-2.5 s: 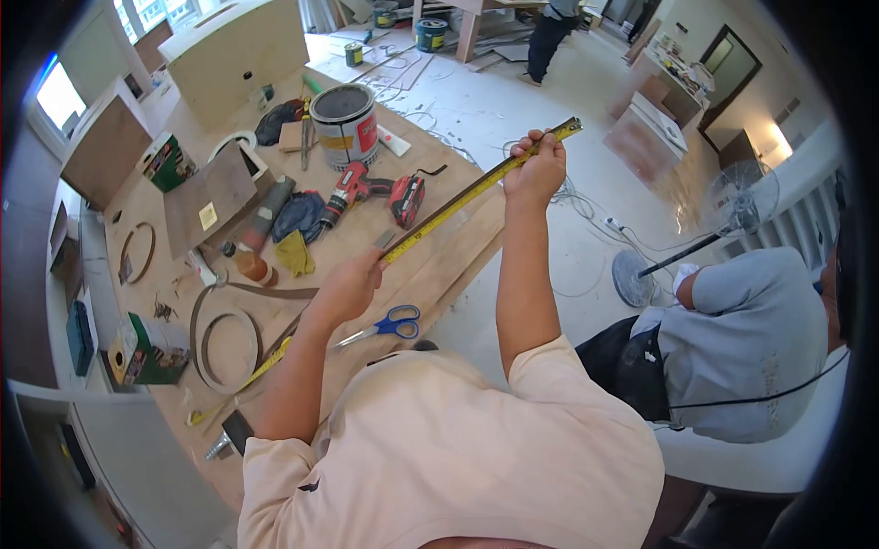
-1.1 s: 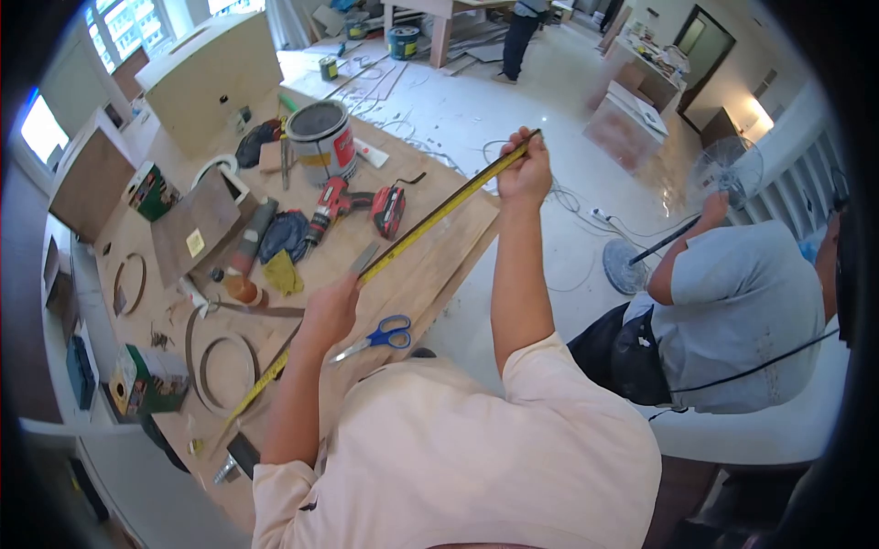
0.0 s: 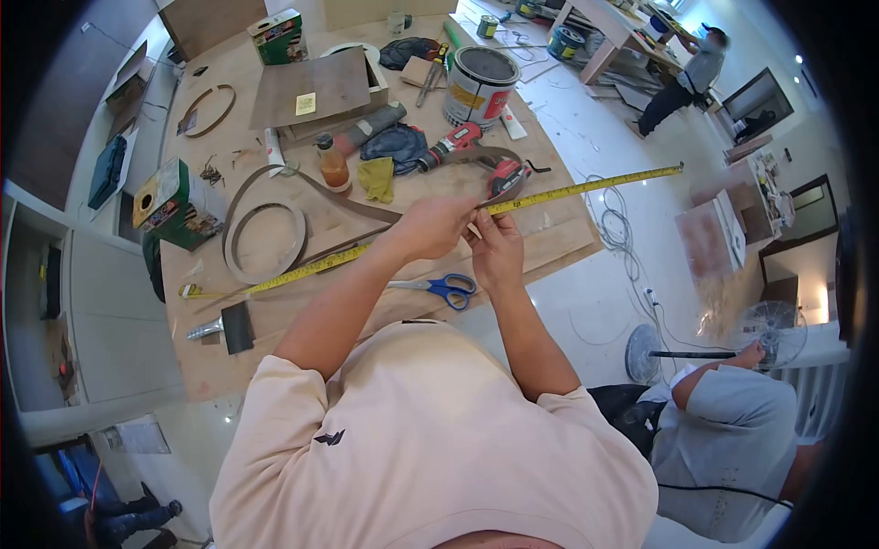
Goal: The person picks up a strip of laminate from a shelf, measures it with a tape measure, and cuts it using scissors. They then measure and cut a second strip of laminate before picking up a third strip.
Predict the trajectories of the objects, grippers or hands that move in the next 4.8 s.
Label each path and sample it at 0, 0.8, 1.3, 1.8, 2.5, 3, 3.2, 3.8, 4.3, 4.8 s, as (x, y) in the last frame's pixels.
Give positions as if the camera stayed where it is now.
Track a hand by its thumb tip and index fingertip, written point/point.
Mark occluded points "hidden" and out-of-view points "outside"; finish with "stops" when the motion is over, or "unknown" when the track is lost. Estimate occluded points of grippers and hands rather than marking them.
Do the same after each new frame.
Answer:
yellow tape measure: (460, 220) (442, 203) (430, 217) (455, 237) (464, 243) (461, 235) (452, 231) (442, 226) (473, 227) (458, 236)
long brown laminate strip: (412, 220) (406, 208) (393, 218) (421, 234) (432, 245) (429, 237) (419, 234) (415, 226) (441, 229) (432, 239)
left hand: (472, 217)/(473, 213) (375, 232)/(375, 217) (365, 242)/(357, 249) (385, 256)/(379, 263) (399, 277)/(386, 272) (402, 266)/(396, 248) (398, 262)/(391, 246) (395, 256)/(383, 258) (403, 260)/(389, 259) (402, 276)/(393, 260)
right hand: (485, 213)/(483, 207) (524, 174)/(519, 169) (555, 178)/(550, 175) (571, 191)/(568, 188) (566, 211)/(565, 209) (573, 199)/(571, 197) (572, 191)/(570, 189) (569, 182)/(567, 181) (560, 193)/(559, 193) (564, 190)/(561, 189)

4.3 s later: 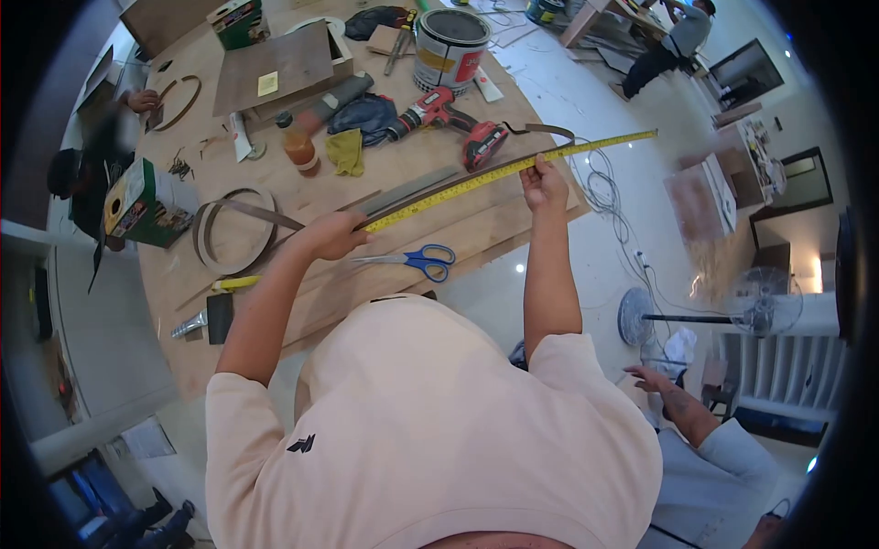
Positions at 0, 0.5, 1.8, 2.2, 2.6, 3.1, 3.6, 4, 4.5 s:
yellow tape measure: (446, 195) (431, 205) (435, 191) (434, 191) (435, 193) (442, 192) (451, 194) (438, 198) (422, 206)
long brown laminate strip: (412, 199) (404, 210) (401, 197) (398, 196) (399, 200) (406, 199) (413, 202) (407, 206) (395, 213)
left hand: (372, 235)/(359, 236) (374, 252)/(364, 236) (362, 224)/(370, 203) (371, 224)/(365, 208) (377, 227)/(366, 212) (378, 221)/(371, 228) (382, 226)/(369, 236) (385, 223)/(377, 230) (396, 217)/(391, 224)
right hand: (540, 154)/(539, 154) (543, 151)/(541, 151) (554, 154)/(552, 153) (555, 153)/(552, 152) (554, 151)/(553, 151) (556, 151)/(553, 151) (557, 150)/(555, 149) (551, 152)/(542, 151) (405, 211)/(405, 215)

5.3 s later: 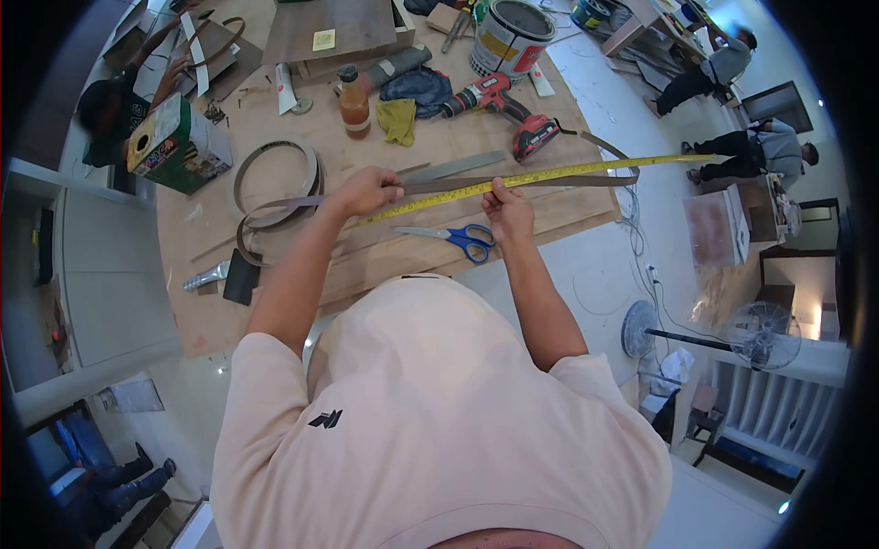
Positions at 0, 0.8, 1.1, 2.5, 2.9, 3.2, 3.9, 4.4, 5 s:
yellow tape measure: (474, 189) (487, 201) (487, 205) (490, 211) (489, 210) (488, 211) (487, 210) (491, 210) (519, 199)
long brown laminate strip: (439, 185) (447, 193) (447, 201) (444, 210) (440, 210) (439, 211) (438, 210) (441, 209) (471, 188)
left hand: (399, 194)/(397, 194) (388, 202)/(391, 192) (394, 212)/(398, 207) (391, 218)/(386, 214) (387, 221)/(383, 217) (385, 221)/(382, 217) (384, 221)/(380, 218) (384, 218)/(378, 219) (348, 203)/(342, 203)
right hand: (497, 179)/(497, 186) (527, 188)/(528, 194) (528, 195)/(528, 198) (526, 201)/(524, 204) (525, 201)/(525, 203) (526, 201)/(524, 204) (527, 201)/(524, 204) (527, 201)/(525, 204) (506, 201)/(503, 206)

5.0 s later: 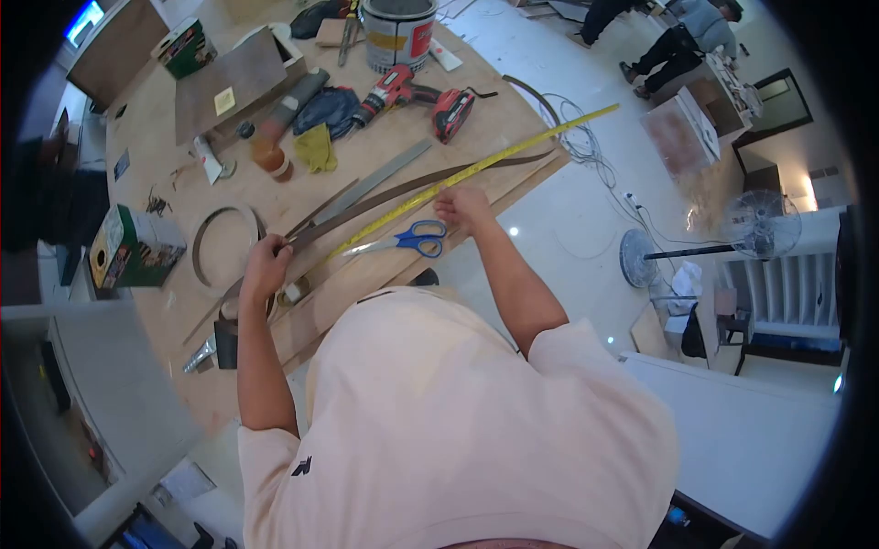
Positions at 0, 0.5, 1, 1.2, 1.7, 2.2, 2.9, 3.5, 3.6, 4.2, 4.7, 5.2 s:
yellow tape measure: (450, 181) (421, 178) stops
long brown laminate strip: (398, 189) (362, 205) (351, 200) (353, 197) (356, 205) (356, 207) (360, 208) (363, 209) (364, 210) (381, 207) (389, 195) (401, 183)
blue-handled scissors: (405, 240) (404, 239) (381, 278) (366, 294) (323, 285) (322, 286) (325, 294) (323, 296) (322, 297) (328, 309) (348, 316) (367, 274)
left hand: (288, 247)/(284, 249) (288, 255)/(283, 254) (285, 247)/(284, 249) (286, 244)/(286, 246) (290, 257)/(287, 259) (289, 263)/(285, 264) (290, 275)/(282, 256) (291, 282)/(301, 257) (291, 283)/(303, 258) (295, 295)/(317, 275) (290, 293)/(309, 266) (275, 278)/(282, 248)
right hand: (441, 188)/(440, 193) (423, 248)/(422, 238) (392, 311)/(388, 304) (377, 323)/(375, 317) (321, 316)/(326, 315) (319, 319)/(326, 318) (326, 324)/(335, 326) (323, 324)/(334, 326) (323, 324)/(335, 327) (334, 334)/(342, 335) (366, 339)/(372, 332) (396, 279)/(393, 269)

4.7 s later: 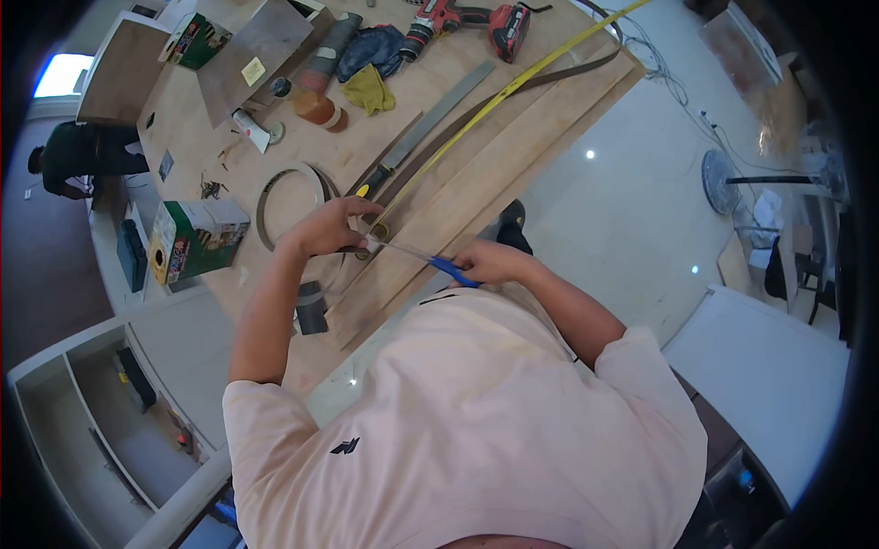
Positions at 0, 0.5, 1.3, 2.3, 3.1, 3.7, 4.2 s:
long brown laminate strip: (460, 122) (472, 106) (503, 90) (363, 150) (315, 312) (362, 304) (345, 319)
curved brown laminate offcut: (327, 285) (337, 297) (344, 329) (337, 340) (303, 332) (307, 359) (312, 363)
blue-handled scissors: (434, 261) (450, 212) stops
left hand: (365, 246)/(383, 213) (345, 233)/(349, 199) (317, 249)/(311, 219) (227, 341)/(230, 336) (250, 324)/(255, 305) (269, 357)/(263, 352) (313, 345)/(307, 332)
right hand: (457, 284)/(462, 276) (483, 215)/(478, 204) (569, 70)/(567, 55) (395, 127)/(384, 117) (314, 325)/(307, 317) (393, 259)/(386, 254) (370, 261)/(360, 259)

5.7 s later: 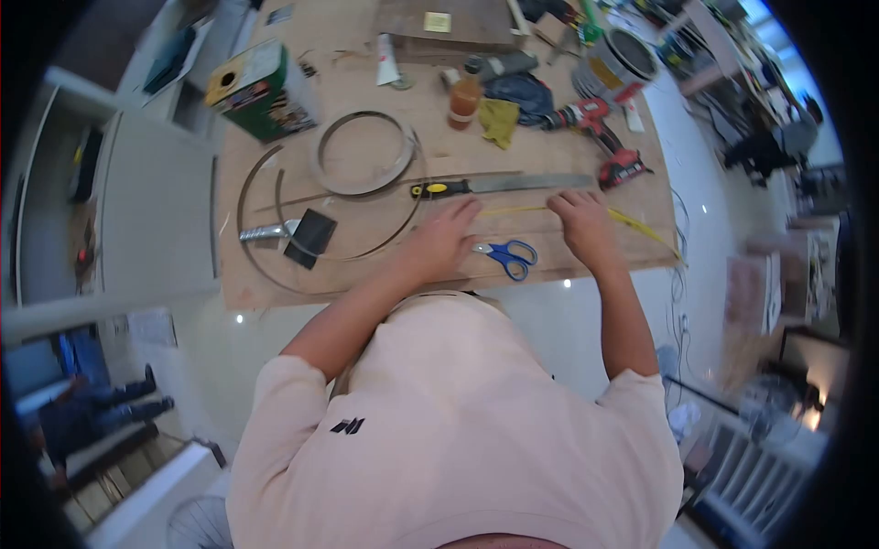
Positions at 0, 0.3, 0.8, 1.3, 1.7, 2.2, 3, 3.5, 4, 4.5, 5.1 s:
yellow tape measure: (543, 209) (550, 201) (521, 169) (494, 171) (401, 203) (335, 170) (235, 301) (193, 387) (200, 262) (209, 184) (202, 207)
long brown laminate strip: (364, 254) (364, 254) (364, 254) (364, 254) (364, 254) (364, 254) (364, 254) (330, 263) (306, 242) (382, 238) (376, 251)
left hand: (473, 241)/(480, 207) (512, 226)/(513, 207) (430, 264)/(426, 253) (350, 355)/(353, 351) (329, 354)/(331, 334) (299, 351)/(297, 334) (260, 355)/(267, 349) (206, 385)/(208, 373) (221, 335)/(231, 329) (265, 267)/(280, 266) (239, 282)/(254, 284)
right hand: (568, 215)/(555, 205) (613, 203)/(598, 193) (630, 157)/(616, 148) (639, 86)/(619, 72) (401, 161)/(346, 174) (193, 262)/(177, 263) (181, 318)/(179, 306) (287, 254)/(299, 238) (245, 192)/(239, 177) (332, 188)/(330, 171) (347, 195)/(348, 181)

